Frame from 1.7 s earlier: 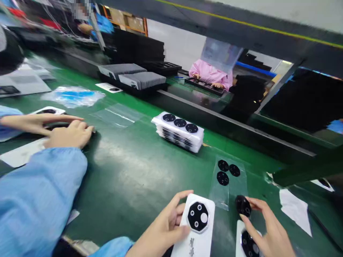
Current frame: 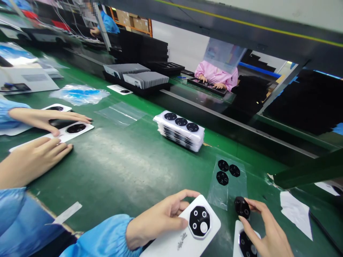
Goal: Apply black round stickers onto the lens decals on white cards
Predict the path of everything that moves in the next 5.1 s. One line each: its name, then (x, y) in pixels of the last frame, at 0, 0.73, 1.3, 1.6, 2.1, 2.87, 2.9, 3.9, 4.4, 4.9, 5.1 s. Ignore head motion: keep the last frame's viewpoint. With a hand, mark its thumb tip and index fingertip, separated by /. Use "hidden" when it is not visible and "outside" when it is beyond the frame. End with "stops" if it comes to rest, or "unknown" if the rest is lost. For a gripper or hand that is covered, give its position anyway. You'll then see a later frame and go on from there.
white card with lens decal: (183, 238) (185, 237) (210, 240) (209, 241) (209, 240) (209, 239) (209, 239) (210, 241) (207, 241) (202, 242) (202, 243)
black round sticker: (242, 208) (242, 208) (216, 220) (215, 220) (215, 220) (214, 219) (214, 219) (215, 221) (212, 220) (210, 223) (210, 225)
left hand: (195, 228)/(201, 200) (196, 227)/(201, 197) (210, 233)/(211, 197) (211, 232)/(211, 197) (210, 232)/(210, 197) (209, 229)/(210, 196) (210, 229)/(210, 196) (210, 227)/(211, 198) (209, 227)/(208, 197) (198, 234)/(203, 194) (201, 230)/(203, 194)
right hand: (243, 216)/(246, 202) (244, 216)/(247, 201) (219, 236)/(220, 212) (219, 235)/(220, 210) (220, 235)/(218, 211) (219, 234)/(219, 211) (219, 234)/(219, 210) (220, 238)/(217, 211) (215, 239)/(214, 214) (212, 239)/(215, 218) (213, 238)/(214, 223)

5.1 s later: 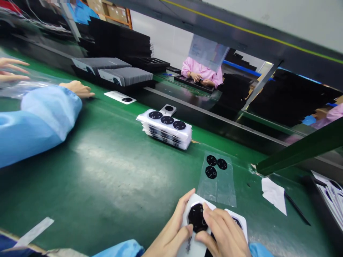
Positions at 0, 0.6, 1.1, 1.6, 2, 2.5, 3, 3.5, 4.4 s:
left hand: (190, 224)/(192, 190) (195, 229)/(197, 196) (194, 217)/(197, 194) (191, 214)/(193, 194) unknown
right hand: (201, 229)/(202, 215) (200, 240)/(204, 221) (198, 241)/(205, 209) (197, 239)/(205, 207) (197, 240)/(204, 207) (197, 239)/(204, 208) (199, 240)/(203, 209) (199, 239)/(204, 209) (199, 236)/(202, 210)

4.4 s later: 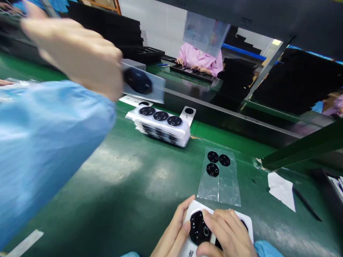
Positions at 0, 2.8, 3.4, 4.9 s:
left hand: (189, 217)/(193, 197) (195, 230)/(196, 196) (188, 217)/(194, 196) (190, 214)/(197, 197)
right hand: (198, 256)/(202, 219) (198, 242)/(202, 220) (196, 243)/(201, 222) (197, 245)/(201, 223)

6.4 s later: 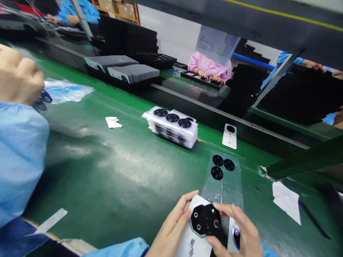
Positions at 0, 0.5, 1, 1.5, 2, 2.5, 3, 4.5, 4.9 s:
white card with lens decal: (193, 239) (177, 224) (177, 221) (177, 223) (177, 223) (177, 224) (177, 224) (198, 222) (178, 219)
black round sticker: (208, 219) (227, 208) (223, 208) (223, 208) (223, 208) (222, 208) (222, 208) (228, 203) (226, 204)
left hand: (195, 206)/(199, 194) (201, 200)/(203, 205) (198, 201)/(203, 207) (198, 202)/(204, 208) (198, 203)/(204, 208) (198, 204)/(203, 209) (198, 204)/(203, 209) (205, 191)/(199, 194) (197, 201)/(201, 204)
right hand: (211, 234)/(226, 207) (233, 215)/(247, 193) (229, 215)/(243, 193) (228, 216)/(242, 194) (227, 216)/(242, 194) (228, 216)/(242, 194) (228, 216)/(243, 195) (233, 212)/(248, 193) (231, 213)/(247, 195)

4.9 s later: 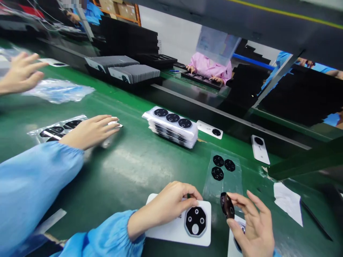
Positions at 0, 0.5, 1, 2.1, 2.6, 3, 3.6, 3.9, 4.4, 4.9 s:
white card with lens decal: (178, 220) (177, 223) (177, 223) (177, 220) (177, 221) (177, 221) (176, 223) (176, 224) (192, 219) (206, 223)
left hand: (197, 202)/(202, 205) (197, 204)/(203, 209) (198, 206)/(203, 210) (200, 201)/(203, 205) (201, 203)/(203, 206) (201, 204)/(203, 207) (200, 207)/(203, 209) (200, 207)/(203, 210) (205, 189)/(206, 185) (211, 196)/(201, 197)

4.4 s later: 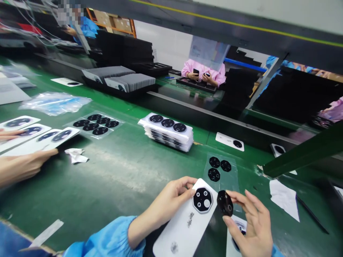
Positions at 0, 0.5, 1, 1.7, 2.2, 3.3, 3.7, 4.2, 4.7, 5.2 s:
white card with lens decal: (189, 220) (201, 223) (202, 223) (203, 224) (203, 224) (202, 224) (204, 226) stops
black round sticker: (225, 203) (221, 203) (221, 201) (221, 200) (221, 201) (221, 201) (211, 206) stops
left hand: (199, 189)/(202, 187) (205, 196)/(196, 198) (206, 195)/(197, 197) (206, 195)/(198, 198) (206, 195)/(197, 198) (206, 195)/(197, 198) (206, 196)/(199, 199) (207, 197)/(200, 201) stops
right hand: (227, 213)/(245, 195) (224, 213)/(239, 195) (224, 210)/(236, 192) (224, 210)/(239, 191) (225, 210)/(237, 191) (224, 210)/(238, 193) (216, 218)/(224, 196) (212, 218)/(217, 196) (212, 218)/(216, 196) (210, 218)/(214, 195)

